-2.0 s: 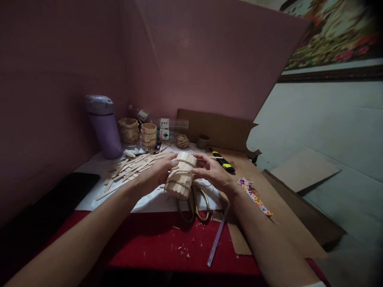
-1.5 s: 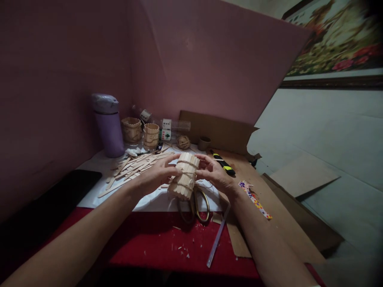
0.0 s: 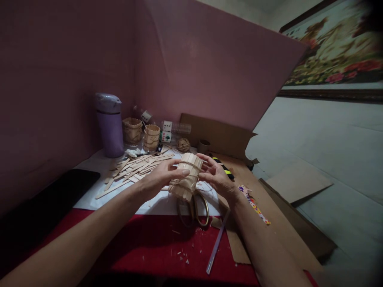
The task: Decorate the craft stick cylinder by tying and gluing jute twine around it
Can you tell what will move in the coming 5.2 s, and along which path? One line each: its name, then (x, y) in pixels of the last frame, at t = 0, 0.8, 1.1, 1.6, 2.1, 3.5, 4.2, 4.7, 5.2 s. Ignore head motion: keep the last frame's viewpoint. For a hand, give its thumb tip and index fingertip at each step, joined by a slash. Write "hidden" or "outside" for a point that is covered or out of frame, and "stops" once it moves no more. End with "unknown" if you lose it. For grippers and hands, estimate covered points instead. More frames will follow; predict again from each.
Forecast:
left hand: (190, 170)/(192, 164) (192, 176)/(189, 163) (192, 177)/(188, 164) (191, 174)/(188, 164) (188, 171)/(186, 166) (188, 173)/(188, 166) (191, 169)/(186, 159) stops
right hand: (198, 175)/(197, 155) (191, 177)/(193, 157) (190, 176)/(192, 156) (187, 176)/(190, 156) (188, 174)/(188, 158) (188, 175)/(187, 159) (190, 173)/(190, 173) stops

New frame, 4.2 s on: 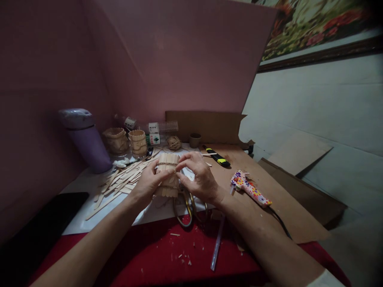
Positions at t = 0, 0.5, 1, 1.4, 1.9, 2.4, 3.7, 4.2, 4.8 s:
left hand: (177, 168)/(173, 159) (179, 169)/(173, 160) (177, 168)/(171, 159) (178, 169)/(172, 159) (179, 167)/(173, 160) (179, 168)/(173, 160) (173, 173)/(169, 159) (173, 172)/(163, 152) (175, 176)/(167, 154)
right hand: (178, 173)/(177, 173) (179, 174)/(177, 175) (180, 172)/(179, 174) (180, 173)/(178, 174) (182, 174)/(176, 175) (183, 174)/(177, 176) (179, 174)/(178, 178) (177, 174)/(176, 175) (181, 177)/(179, 181)

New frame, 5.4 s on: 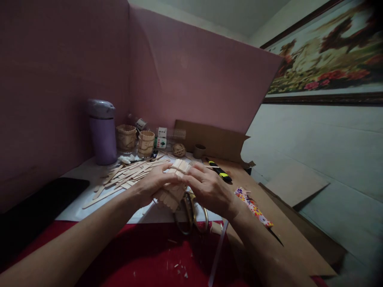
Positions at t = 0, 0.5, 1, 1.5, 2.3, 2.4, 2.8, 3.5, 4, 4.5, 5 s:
twine-wrapped craft stick cylinder: (174, 185) (174, 185) (175, 183) (176, 177) (175, 172) (176, 174) (180, 178) (182, 181) stops
floral hot glue gun: (250, 205) (250, 205) (250, 205) (250, 199) (252, 189) (250, 188) (239, 185) (220, 186) stops
left hand: (184, 179)/(185, 169) (183, 177)/(181, 173) (184, 175)/(182, 171) (184, 171)/(183, 162) (185, 168)/(180, 158) (186, 169)/(181, 159) (188, 174)/(184, 159) (190, 176)/(187, 162) stops
right hand: (184, 183)/(175, 182) (189, 182)/(181, 185) (191, 175)/(185, 175) (216, 156)/(212, 162) (246, 195)/(251, 202) unknown

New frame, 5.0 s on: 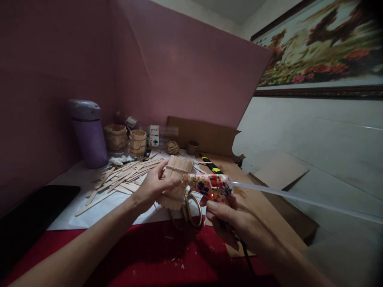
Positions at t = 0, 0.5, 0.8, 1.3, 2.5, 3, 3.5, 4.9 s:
floral hot glue gun: (211, 187) (212, 186) (212, 186) (212, 185) (211, 185) (215, 176) (239, 179) (234, 190)
left hand: (184, 179)/(180, 161) (183, 178)/(180, 163) (182, 177)/(180, 163) (182, 177)/(181, 163) (182, 178)/(183, 166) (183, 180)/(183, 173) (179, 176)/(181, 171) (181, 175)/(179, 165)
right hand: (205, 201)/(212, 224) (206, 200)/(211, 223) (206, 199)/(210, 222) (204, 199)/(210, 222) (204, 198)/(208, 221) (209, 189)/(210, 209) (230, 180)/(234, 185) (181, 181)/(177, 180)

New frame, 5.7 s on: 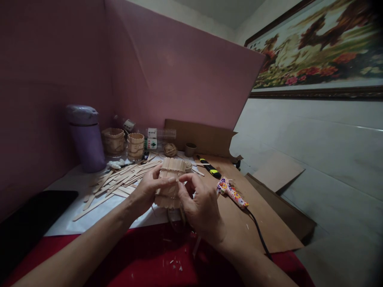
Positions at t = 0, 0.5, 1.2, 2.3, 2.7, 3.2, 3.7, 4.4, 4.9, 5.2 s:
twine-wrapped craft stick cylinder: (171, 183) (171, 183) (173, 186) (169, 187) (169, 187) (158, 170) (159, 174) (166, 182) (168, 186) (167, 186)
left hand: (178, 178)/(178, 167) (178, 178)/(178, 168) (179, 180)/(178, 169) (178, 179)/(175, 167) (177, 180)/(176, 168) (162, 163)/(164, 158) (165, 167)/(167, 159) (172, 173)/(174, 167) (175, 178)/(176, 168) (175, 178)/(176, 169)
right hand: (181, 183)/(178, 182) (181, 184)/(176, 184) (180, 182)/(180, 185) (178, 179)/(180, 172) (178, 177)/(183, 171) (196, 182)/(194, 186) (193, 188)/(190, 191) (182, 178)/(176, 177) (180, 179)/(179, 184) (178, 181)/(177, 185)

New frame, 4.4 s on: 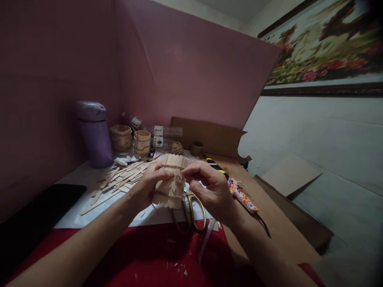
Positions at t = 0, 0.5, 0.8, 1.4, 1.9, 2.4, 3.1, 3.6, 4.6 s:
left hand: (178, 172)/(180, 165) (181, 177)/(182, 167) stops
right hand: (188, 178)/(182, 176) (186, 179)/(186, 184) (184, 180)/(183, 185) (185, 183)/(183, 187) (187, 185)/(183, 186) (188, 183)/(185, 186) stops

